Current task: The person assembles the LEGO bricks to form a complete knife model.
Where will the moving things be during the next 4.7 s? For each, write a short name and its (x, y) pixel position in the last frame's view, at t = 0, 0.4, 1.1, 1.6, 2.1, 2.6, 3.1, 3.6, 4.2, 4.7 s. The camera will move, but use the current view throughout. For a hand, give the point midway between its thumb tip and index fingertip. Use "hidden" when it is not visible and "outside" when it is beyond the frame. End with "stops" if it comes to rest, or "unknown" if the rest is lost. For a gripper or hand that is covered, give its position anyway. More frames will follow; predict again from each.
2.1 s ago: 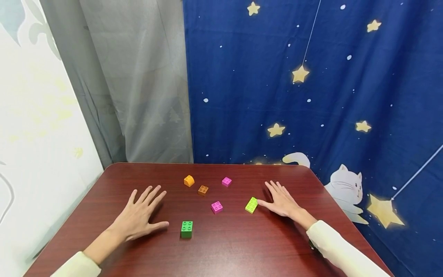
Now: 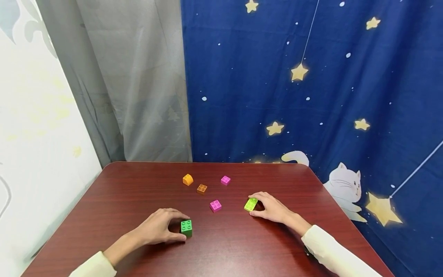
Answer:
dark green square brick: (186, 228) (187, 227) (190, 224) (192, 221) (193, 220) (193, 220) (193, 220) (193, 224) stops
lime green long brick: (251, 204) (251, 205) (251, 206) (247, 204) (238, 203) (224, 207) (208, 212) (197, 214) stops
right hand: (246, 206) (247, 206) (245, 207) (242, 205) (232, 205) (217, 209) (200, 215) (190, 217) (187, 219) (186, 219)

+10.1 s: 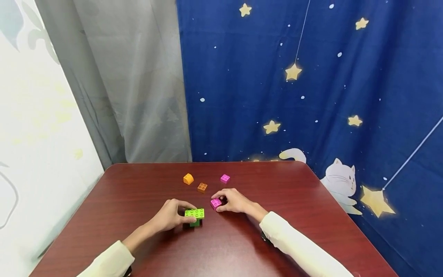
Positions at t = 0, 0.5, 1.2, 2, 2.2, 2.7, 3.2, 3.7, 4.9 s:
pink square brick: (216, 203) (217, 200) (212, 198) (201, 204) (200, 205) (197, 207) stops
right hand: (210, 205) (210, 203) (204, 200) (194, 207) (193, 208) stops

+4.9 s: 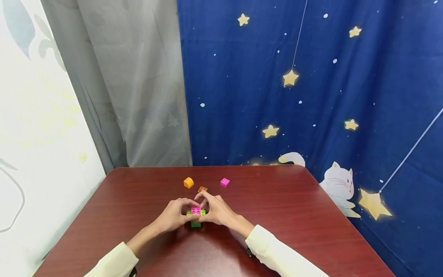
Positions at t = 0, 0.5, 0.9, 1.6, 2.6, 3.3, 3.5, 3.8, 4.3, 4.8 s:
right hand: (190, 212) (190, 214) (193, 214) (208, 204) (224, 193) (226, 185) (224, 184) (220, 183) (219, 185) (219, 189)

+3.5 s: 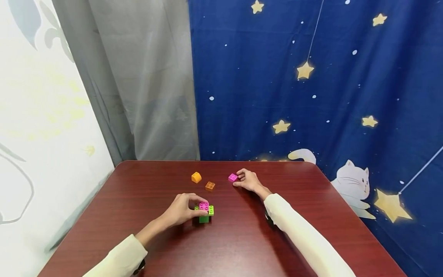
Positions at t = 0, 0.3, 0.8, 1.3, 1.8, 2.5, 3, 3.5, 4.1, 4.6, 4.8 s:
pink square brick: (233, 178) (233, 177) (232, 180) (232, 184) (230, 189) (222, 193) (216, 196) (210, 201) (205, 204) stops
right hand: (232, 180) (228, 179) (227, 182) (227, 186) (224, 190) (215, 194) (209, 198) (203, 204) (198, 207) stops

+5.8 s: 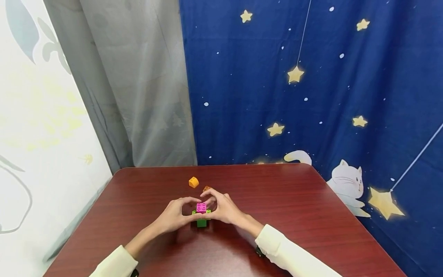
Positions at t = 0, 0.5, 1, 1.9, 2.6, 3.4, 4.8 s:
translucent orange square brick: (206, 189) (206, 189) (206, 189) (206, 189) (206, 189) (206, 191) (215, 199)
right hand: (196, 207) (196, 209) (199, 210) (212, 203) (209, 194) (202, 193) (210, 201)

